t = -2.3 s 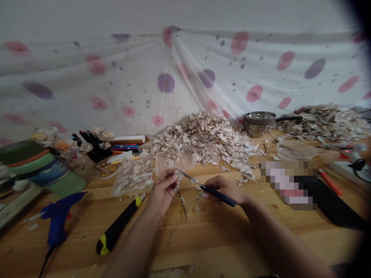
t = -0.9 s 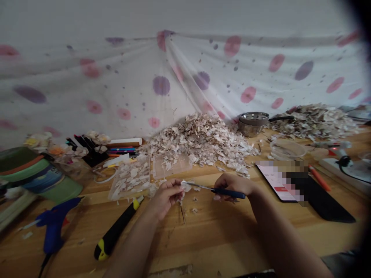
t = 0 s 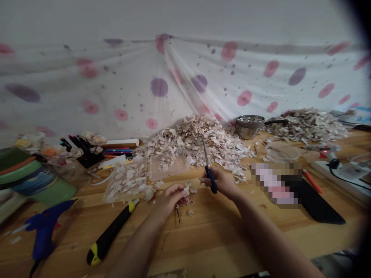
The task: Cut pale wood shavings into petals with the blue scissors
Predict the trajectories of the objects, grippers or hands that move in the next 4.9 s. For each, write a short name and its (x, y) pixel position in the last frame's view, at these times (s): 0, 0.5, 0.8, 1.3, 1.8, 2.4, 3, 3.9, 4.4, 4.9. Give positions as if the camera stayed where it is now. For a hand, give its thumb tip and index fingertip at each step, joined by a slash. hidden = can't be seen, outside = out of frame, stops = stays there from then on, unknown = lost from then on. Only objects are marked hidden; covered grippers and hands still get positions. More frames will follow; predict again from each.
blue-handled scissors: (209, 170) (192, 184) (161, 192) (127, 187) (123, 188) (127, 189) (122, 186) (110, 186) (119, 187) (123, 186)
pale wood shaving petal: (187, 189) (189, 188) (161, 178) (106, 173) (106, 174) (110, 174) (103, 174) (89, 177) (100, 175) (106, 175)
left hand: (188, 193)/(187, 195) (190, 194)/(189, 192) (165, 181)/(162, 177) (113, 175)/(114, 175) (105, 177)/(105, 177) (108, 176)/(109, 178) (101, 177)/(102, 178) (87, 182)/(89, 181) (98, 179)/(100, 179) (104, 177)/(105, 178)
right hand: (201, 181)/(204, 178) (190, 189)/(190, 187) (166, 198)/(165, 191) (192, 182)/(187, 180) (190, 188)/(187, 183) (197, 194)/(193, 192) (189, 178)/(187, 178) (177, 175)/(177, 175) (182, 168)/(181, 169) (194, 191)/(188, 184)

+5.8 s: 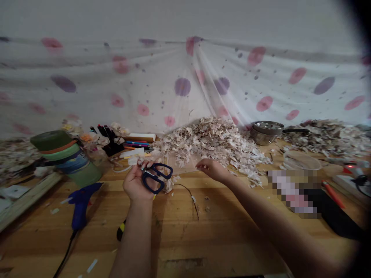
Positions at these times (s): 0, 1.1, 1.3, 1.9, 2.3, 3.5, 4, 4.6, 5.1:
pale wood shaving petal: (140, 162) (143, 161) (143, 162) (144, 162) (144, 163) (136, 162) (133, 162) (132, 162) (143, 163)
clear plastic compartment tray: (184, 161) (184, 161) (184, 161) (184, 161) (184, 161) (184, 161) (181, 162) (190, 163) (226, 204)
small wood shaving scrap: (207, 208) (207, 208) (207, 208) (207, 208) (203, 198) hidden hidden hidden hidden
right hand: (199, 168)/(195, 167) (205, 197)/(206, 199) (201, 181)/(200, 182) (209, 201)/(205, 200) (201, 195)/(203, 195) (192, 179)/(192, 180) (189, 171)/(187, 171) (201, 170)/(201, 173) (235, 222)/(237, 228)

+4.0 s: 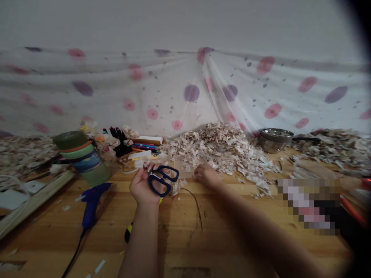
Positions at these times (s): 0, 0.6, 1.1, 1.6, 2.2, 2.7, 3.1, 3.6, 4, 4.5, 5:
blue-handled scissors: (159, 178) (157, 177) (166, 179) (166, 179) (167, 178) (192, 189) (204, 200) (213, 201) (241, 176) (234, 187) (234, 191)
pale wood shaving petal: (146, 164) (144, 164) (154, 166) (155, 166) (158, 165) (182, 169) (209, 184) (224, 194) (221, 192) (218, 191) (216, 190)
clear plastic compartment tray: (188, 166) (199, 167) (233, 211) (223, 206) (222, 204) (226, 208) stops
left hand: (145, 167)/(144, 167) (143, 168)/(143, 168) (153, 168)/(152, 168) (154, 167)/(153, 168) (157, 168)/(155, 168) (186, 174)/(182, 176) (210, 188)/(207, 185) (224, 199)/(223, 196) (211, 190)/(214, 190) (213, 193)/(215, 193) (214, 190)/(217, 192)
right hand: (195, 176)/(194, 175) (209, 175)/(209, 178) (244, 232)/(246, 239) (229, 219)/(228, 221) (226, 186)/(223, 188) (228, 182)/(225, 183) (214, 207)/(210, 202) (214, 207)/(211, 199) (240, 183)/(231, 183) (223, 193)/(227, 187) (221, 197)/(225, 190)

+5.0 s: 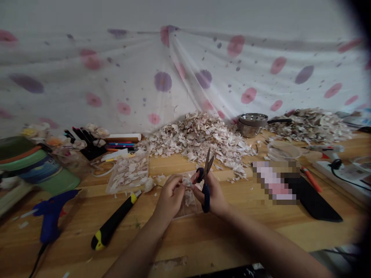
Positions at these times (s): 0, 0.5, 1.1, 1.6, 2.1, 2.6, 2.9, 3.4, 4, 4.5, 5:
blue-handled scissors: (205, 180) (204, 179) (198, 182) (202, 180) (205, 173) (201, 175) (201, 177) (203, 173) (189, 189) (185, 196) (185, 196)
pale wood shaving petal: (187, 181) (186, 182) (191, 182) (189, 181) (187, 178) (186, 180) (186, 179) (188, 181) (169, 172) stops
left hand: (185, 182)/(189, 182) (183, 180)/(188, 180) (187, 186)/(195, 184) (184, 182)/(190, 176) (192, 188)/(187, 171) (190, 187)/(185, 170) (190, 185)/(187, 174) (190, 184)/(186, 178) (170, 170)/(166, 168) (168, 172)/(165, 169) (169, 174)/(164, 168)
right hand: (192, 187)/(195, 180) (190, 187)/(194, 180) (196, 186)/(196, 177) (198, 184)/(198, 178) (192, 182)/(197, 176) (191, 189)/(194, 179) (191, 188)/(194, 180) (192, 182)/(197, 177) (183, 201)/(189, 194) (175, 208)/(181, 205) (174, 210)/(181, 205)

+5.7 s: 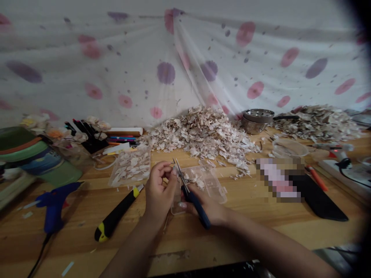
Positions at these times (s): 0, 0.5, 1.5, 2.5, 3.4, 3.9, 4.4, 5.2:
blue-handled scissors: (188, 192) (189, 191) (192, 188) (196, 185) (200, 183) (203, 184) (207, 183) (212, 167)
pale wood shaving petal: (174, 171) (174, 170) (173, 169) (174, 169) (176, 170) (177, 172) (180, 174) (181, 173)
left hand: (174, 171)/(169, 164) (175, 169)/(170, 164) (174, 168)/(167, 161) (175, 168)/(167, 161) (177, 168)/(169, 162) (178, 169)/(171, 162) (182, 171)/(175, 163) (184, 171)/(176, 164)
right hand: (178, 207)/(183, 200) (178, 204)/(185, 200) (181, 202)/(192, 199) (191, 199)/(203, 197) (197, 195)/(207, 196) (200, 195)/(212, 196) (206, 193)/(216, 195) (205, 176)/(216, 182)

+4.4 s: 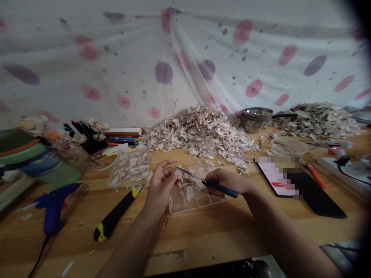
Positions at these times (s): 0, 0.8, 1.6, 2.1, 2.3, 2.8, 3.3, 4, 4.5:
blue-handled scissors: (205, 182) (209, 166) (197, 193) (185, 199) (185, 199) (185, 199) (185, 197) (185, 194) (185, 192)
pale wood shaving petal: (178, 174) (179, 173) (168, 164) (168, 169) (172, 171) (174, 172) (173, 171) (171, 170) (169, 169)
left hand: (180, 171)/(173, 163) (181, 171)/(174, 163) (167, 166)/(163, 161) (168, 170)/(163, 167) (171, 173)/(168, 170) (173, 174)/(170, 170) (173, 172)/(171, 170) (171, 170)/(168, 168) (170, 169)/(167, 168)
right hand: (204, 193)/(214, 194) (202, 176)/(214, 182) (189, 202)/(186, 200) (178, 204)/(178, 205) (179, 204)/(178, 206) (177, 205)/(178, 205) (177, 203)/(179, 204) (175, 204)/(183, 203) (175, 203)/(186, 202)

